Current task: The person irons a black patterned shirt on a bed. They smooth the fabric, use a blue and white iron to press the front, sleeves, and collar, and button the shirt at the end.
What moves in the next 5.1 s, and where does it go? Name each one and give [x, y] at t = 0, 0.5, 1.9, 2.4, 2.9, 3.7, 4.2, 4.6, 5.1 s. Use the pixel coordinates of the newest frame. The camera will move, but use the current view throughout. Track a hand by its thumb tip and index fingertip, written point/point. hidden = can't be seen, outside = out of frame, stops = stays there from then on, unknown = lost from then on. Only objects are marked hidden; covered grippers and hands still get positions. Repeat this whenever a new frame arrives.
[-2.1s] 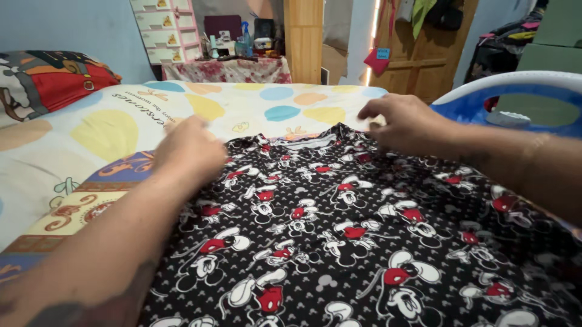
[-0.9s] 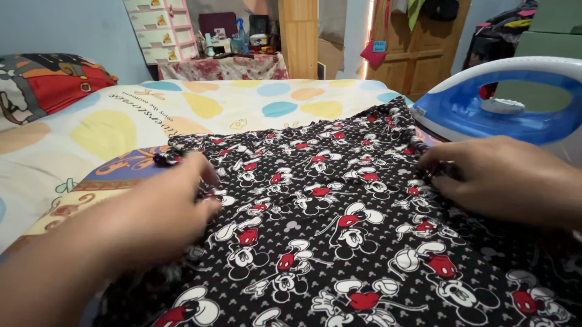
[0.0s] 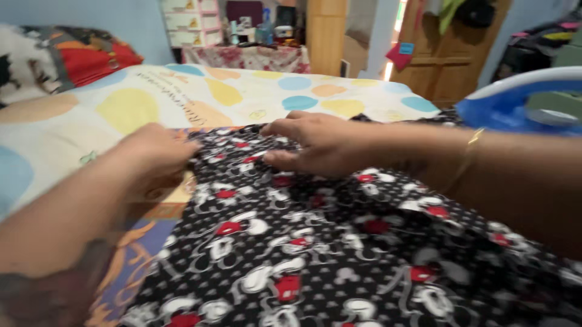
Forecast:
black Mickey Mouse patterned shirt: [364, 227] [351, 237] [351, 232] [356, 234] [357, 231] [356, 232] [375, 235] [360, 236] [358, 233]
blue and white iron: [532, 107] [532, 107] [532, 107] [532, 107] [532, 107] [532, 107] [532, 107] [532, 107] outside
left hand: [198, 138]/[191, 159] [179, 142]/[188, 125] [401, 152]/[392, 138] [401, 163]/[395, 122] [403, 160]/[395, 122] [401, 161]/[397, 134] [432, 161]/[438, 126] [481, 159]/[453, 131] [466, 161]/[445, 151]
right hand: [272, 163]/[269, 136] [255, 164]/[249, 143] [436, 142]/[434, 116] [457, 138]/[448, 111] [472, 74]/[463, 63] [446, 99]/[442, 114] [455, 110]/[450, 97] [500, 64]/[507, 41] [560, 94]/[557, 68]

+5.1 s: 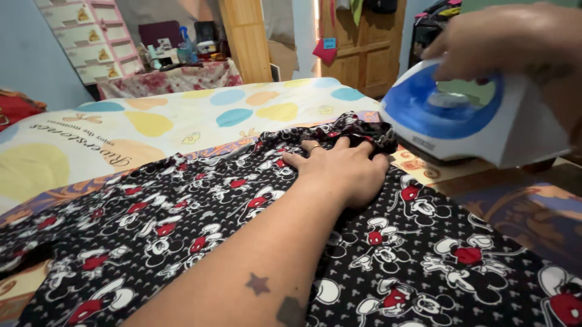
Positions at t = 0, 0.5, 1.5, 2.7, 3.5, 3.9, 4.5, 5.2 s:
black Mickey Mouse patterned shirt: [300, 245] [311, 231] [286, 246] [262, 238] [281, 249] stops
blue and white iron: [468, 109] [539, 83] [368, 153] [356, 168] [361, 169] [353, 166] [347, 163] [337, 169]
left hand: [379, 156]/[365, 146] [411, 129]/[412, 118] [258, 185]/[248, 161] [252, 145]/[249, 142] [199, 193]/[186, 179] [195, 206]/[180, 185] [195, 207]/[177, 187] [194, 211]/[182, 191]
right hand: [450, 75]/[444, 52] [508, 40]/[505, 1] [326, 118]/[321, 91] [316, 123]/[303, 100] [334, 132]/[315, 98] [309, 122]/[316, 108] [309, 127]/[307, 111] [297, 148]/[287, 122]

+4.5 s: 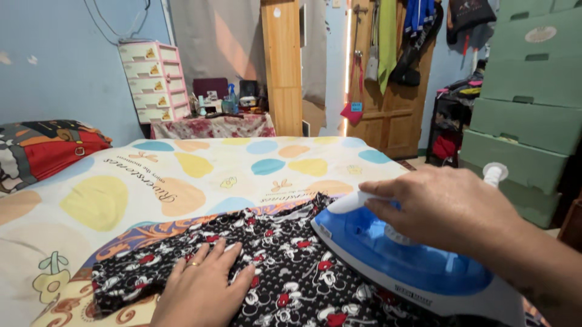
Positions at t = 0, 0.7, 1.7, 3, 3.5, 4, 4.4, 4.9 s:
blue and white iron: [414, 254] [406, 261] [390, 241] [292, 242] [355, 247] [414, 230] [381, 213] [394, 220]
left hand: [250, 268]/[231, 243] [246, 270]/[232, 246] [239, 262]/[233, 238] [177, 284]/[144, 267] [166, 277]/[159, 267] [273, 274]/[251, 243] stops
right hand: [373, 212]/[367, 193] [365, 231]/[351, 203] [344, 214]/[367, 191] [243, 233]/[255, 193] [307, 230]/[316, 186] [361, 206]/[378, 163] [340, 194]/[352, 157] [350, 201]/[370, 163]

